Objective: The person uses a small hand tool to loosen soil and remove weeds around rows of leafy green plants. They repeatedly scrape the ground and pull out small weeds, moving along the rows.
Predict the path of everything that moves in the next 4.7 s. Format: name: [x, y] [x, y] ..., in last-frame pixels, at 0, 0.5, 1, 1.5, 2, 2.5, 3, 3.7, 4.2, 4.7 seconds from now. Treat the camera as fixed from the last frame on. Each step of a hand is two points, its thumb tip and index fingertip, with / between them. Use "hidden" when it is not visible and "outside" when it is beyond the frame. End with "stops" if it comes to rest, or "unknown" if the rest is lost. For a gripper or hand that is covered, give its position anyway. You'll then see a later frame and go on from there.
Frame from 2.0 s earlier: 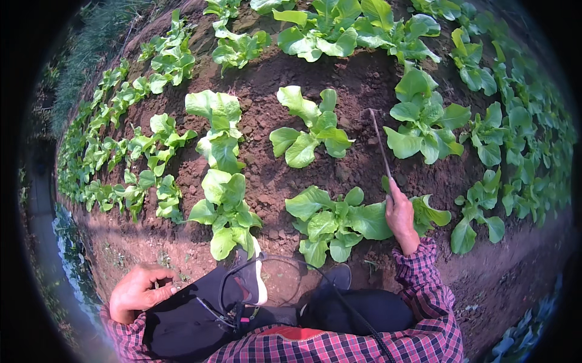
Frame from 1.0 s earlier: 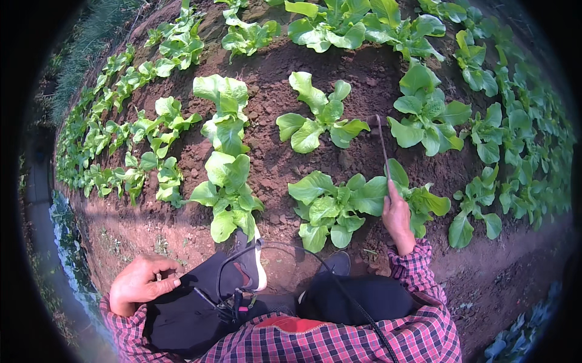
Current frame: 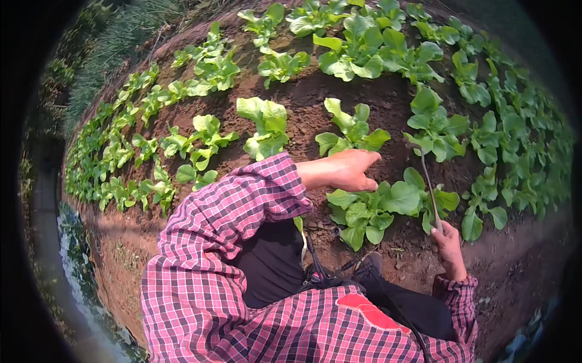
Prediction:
small metal hand hoe: [430, 189] [454, 255] [419, 262] [406, 266] [404, 276] [411, 291] [407, 286] [408, 287] [411, 291] [410, 286]
left hand: [375, 187]/[375, 160] [447, 175]/[443, 184] [431, 221]/[434, 223] [422, 229]/[418, 232] [420, 238]/[402, 232] [424, 245]/[417, 246] [419, 251]/[414, 253] [416, 251]/[411, 254] [418, 244]/[417, 248] [409, 244]/[405, 244]
right hand: [432, 230]/[430, 224] [438, 297]/[435, 292] [396, 305]/[404, 302] [388, 295]/[382, 303] [385, 301]/[381, 306] [395, 310]/[383, 314] [390, 308]/[378, 317] [393, 311]/[381, 321] [395, 310]/[387, 319] [401, 310]/[398, 316]

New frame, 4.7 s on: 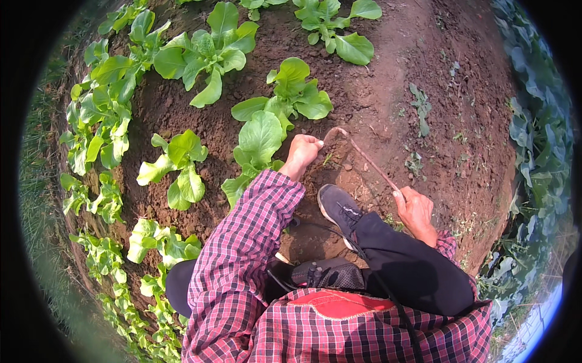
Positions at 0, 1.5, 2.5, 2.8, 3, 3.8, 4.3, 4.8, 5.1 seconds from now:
small metal hand hoe: [374, 165] [352, 170] [349, 167] [401, 127] [414, 80] [210, 11] [189, 39] [202, 29] [198, 17]
left hand: [322, 141]/[321, 144] [326, 136]/[317, 147] [305, 147]/[307, 132] [320, 158]/[319, 153] [320, 164]/[316, 164] [333, 172]/[326, 176] [338, 187]/[331, 192] [294, 204]/[284, 208] [300, 276]/[293, 279]
right hand: [395, 193]/[401, 197] [386, 200]/[392, 195] [380, 203]/[381, 193] [418, 172]/[421, 160] [433, 130]/[433, 114] [236, 19]/[226, 14] [207, 45]/[199, 41] [236, 33]/[223, 28] [220, 25]/[214, 20]

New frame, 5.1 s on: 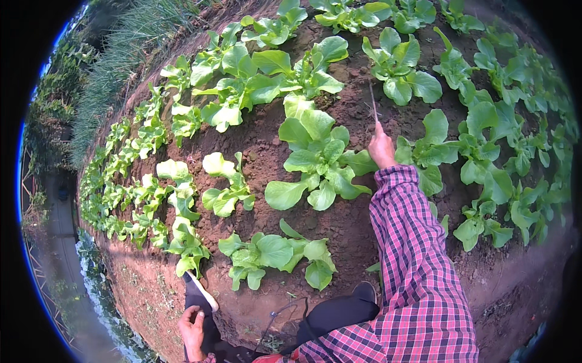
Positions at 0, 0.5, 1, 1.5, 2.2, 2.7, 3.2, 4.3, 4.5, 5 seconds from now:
small metal hand hoe: [374, 106] [383, 206] [356, 124] [391, 200] [409, 126] [404, 146] [445, 154] [446, 177] [441, 214] [443, 226]
left hand: [202, 313]/[199, 308] [181, 312]/[179, 309] [152, 311]/[147, 301] [182, 277]/[179, 262] [194, 320]/[192, 308] [199, 321]/[197, 305] [205, 316]/[205, 302] [208, 306]/[204, 299] [221, 297]/[218, 288] [240, 283]/[238, 269]
right hand: [375, 137]/[379, 124] [382, 245]/[389, 225] [365, 156]/[365, 141] [389, 229]/[395, 212] [392, 160]/[404, 146] [389, 179]/[401, 165] [441, 185]/[447, 169] [443, 194]/[449, 178] [432, 256]/[441, 239] [435, 268]/[443, 253]

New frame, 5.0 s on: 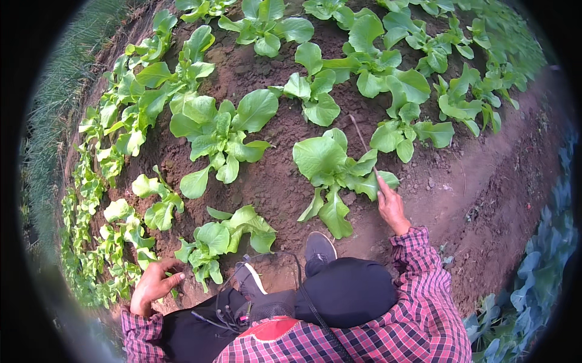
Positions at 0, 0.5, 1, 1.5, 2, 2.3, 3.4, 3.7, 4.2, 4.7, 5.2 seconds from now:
small metal hand hoe: [366, 150] [392, 225] [368, 140] [350, 150] [254, 114] [245, 100] [332, 167] [310, 185] [317, 238] [297, 215] [428, 198]
left hand: [184, 278]/[180, 267] [235, 241]/[234, 226] [223, 255]/[222, 236] [208, 286]/[210, 274] [190, 302]/[187, 293] [185, 304]/[185, 289] [204, 313]/[209, 304] [205, 315]/[210, 307] [205, 310]/[216, 302] [242, 245]/[244, 239] [300, 244]/[319, 235]
right hand: [380, 194]/[379, 176] [395, 260]/[398, 243] [377, 181]/[378, 164] [385, 196]/[378, 173] [269, 139]/[269, 123] [261, 127]/[257, 112] [319, 186]/[333, 172] [302, 225]/[313, 206] [328, 282]/[327, 265] [348, 257]/[333, 237] [438, 243]/[442, 227]

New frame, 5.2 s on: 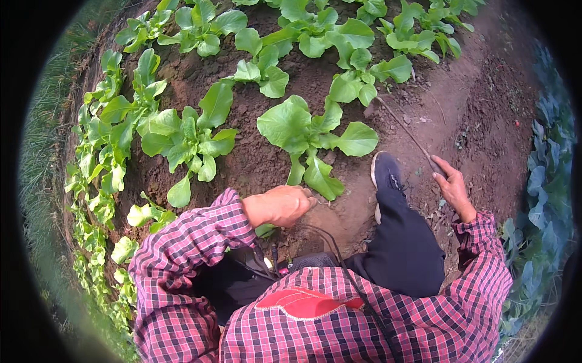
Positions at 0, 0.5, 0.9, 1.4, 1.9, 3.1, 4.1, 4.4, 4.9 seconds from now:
small metal hand hoe: [409, 133] [393, 149] [369, 145] [397, 124] [399, 87] hidden [418, 122] [399, 64] [333, 19]
left hand: [295, 215]/[312, 201] [323, 167]/[315, 149] [317, 175]/[302, 148] [355, 155]/[346, 130] [353, 164]/[347, 140] [350, 172]/[345, 150] [353, 171]/[348, 151] [381, 145]/[373, 137] [312, 120]/[303, 123]
right hand: [435, 175]/[433, 157] [429, 158]/[423, 148] [405, 140]/[395, 133] [430, 142]/[425, 131] [404, 99]/[403, 88] [390, 79]/[387, 72] [440, 167]/[437, 149] [424, 103]/[419, 86] [343, 33]/[340, 23]

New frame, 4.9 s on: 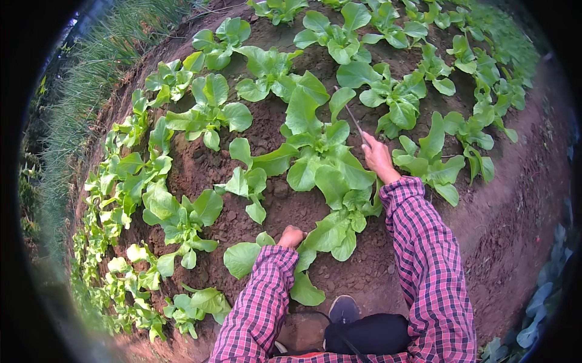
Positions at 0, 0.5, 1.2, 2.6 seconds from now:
small metal hand hoe: [356, 124] [373, 144] [342, 79] [275, 118]
left hand: [307, 233]/[299, 231] [312, 235]/[301, 230] [313, 240]/[312, 242] [322, 238]/[319, 240]
right hand: [363, 145]/[363, 131] [389, 183]/[388, 166] [356, 104]/[356, 100] [291, 143]/[289, 131]

